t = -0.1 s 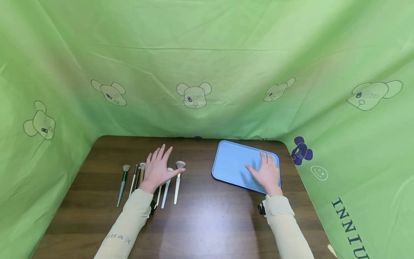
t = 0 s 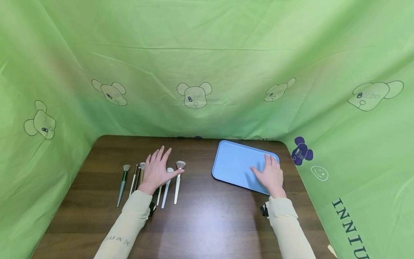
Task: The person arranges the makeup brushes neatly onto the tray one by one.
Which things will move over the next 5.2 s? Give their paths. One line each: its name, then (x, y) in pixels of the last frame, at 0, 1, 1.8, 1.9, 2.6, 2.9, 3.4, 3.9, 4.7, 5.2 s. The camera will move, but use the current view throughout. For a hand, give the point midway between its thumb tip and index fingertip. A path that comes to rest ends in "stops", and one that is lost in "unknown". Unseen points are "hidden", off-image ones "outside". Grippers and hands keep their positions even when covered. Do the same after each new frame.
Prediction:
blue tray: (246, 167) (246, 167) (246, 167) (246, 167) (242, 165) (237, 163) (232, 162) (230, 163) stops
left hand: (179, 160) (158, 164) (126, 175) (124, 179) (123, 183) (123, 183) (123, 183) (123, 183) (123, 182) (123, 179)
right hand: (264, 161) (288, 182) (287, 184) (287, 184) (283, 176) (279, 170) (272, 169) (269, 171) (267, 170) (266, 170)

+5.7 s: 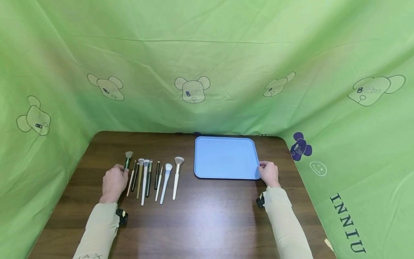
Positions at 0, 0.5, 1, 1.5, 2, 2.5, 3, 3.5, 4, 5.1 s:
large green-handled makeup brush: (125, 172) (131, 166) (144, 162) (156, 160) (165, 159) (172, 158) (177, 158) (185, 158) (191, 156) (205, 156)
left hand: (127, 171) (132, 164) (147, 160) (159, 157) (167, 156) (173, 155) (179, 155) (187, 155) (195, 154) (208, 156)
right hand: (265, 166) (265, 166) (265, 166) (264, 166) (265, 165) (264, 161) (261, 159) (253, 157) (238, 158) (210, 168)

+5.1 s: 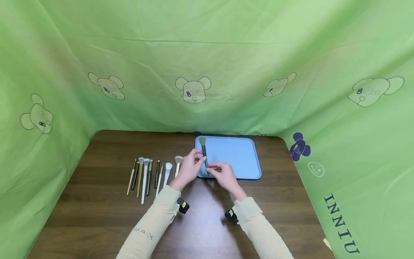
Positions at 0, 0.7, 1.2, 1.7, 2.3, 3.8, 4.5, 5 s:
large green-handled makeup brush: (205, 156) (213, 156) (217, 155) (228, 153) (241, 154) (251, 157) stops
left hand: (208, 156) (199, 159) (196, 165) stops
right hand: (210, 168) (217, 166) (222, 165) (232, 163) (245, 163) (258, 166) stops

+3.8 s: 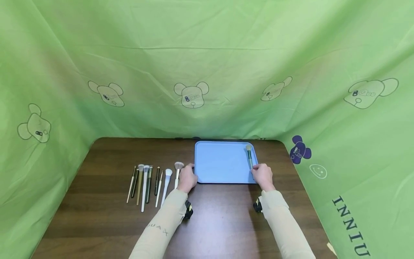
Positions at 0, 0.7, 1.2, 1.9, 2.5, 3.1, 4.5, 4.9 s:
left hand: (198, 171) (197, 171) (197, 171) (197, 171) (197, 171) (197, 171) (184, 164) (171, 161)
right hand: (258, 170) (258, 168) (259, 168) (259, 169) (266, 171) (266, 176) stops

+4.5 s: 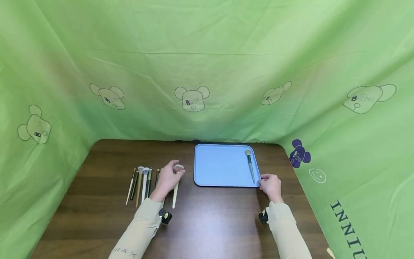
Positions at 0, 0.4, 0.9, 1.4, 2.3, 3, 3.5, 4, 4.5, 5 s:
thin cream-handled makeup brush: (131, 186) (131, 186) (131, 186) (131, 186) (129, 184) (126, 177) (132, 167) (150, 161) (164, 162) (172, 162)
left hand: (184, 166) (171, 163) (149, 167) (134, 177) (131, 188) (127, 182) (133, 171) (151, 164) (166, 166) (175, 166)

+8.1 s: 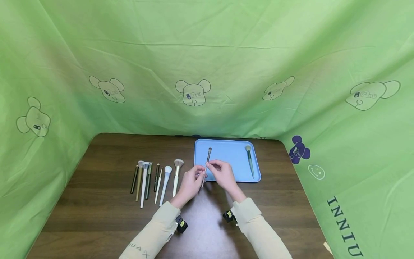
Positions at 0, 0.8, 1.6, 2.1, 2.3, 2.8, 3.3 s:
thin cream-handled makeup brush: (206, 167) (213, 167) (223, 164) (232, 159) (237, 158) (242, 159) (244, 161)
left hand: (209, 172) (205, 172) (198, 171) stops
right hand: (210, 165) (217, 165) (226, 164) (236, 160) (241, 158) (247, 157) (249, 160)

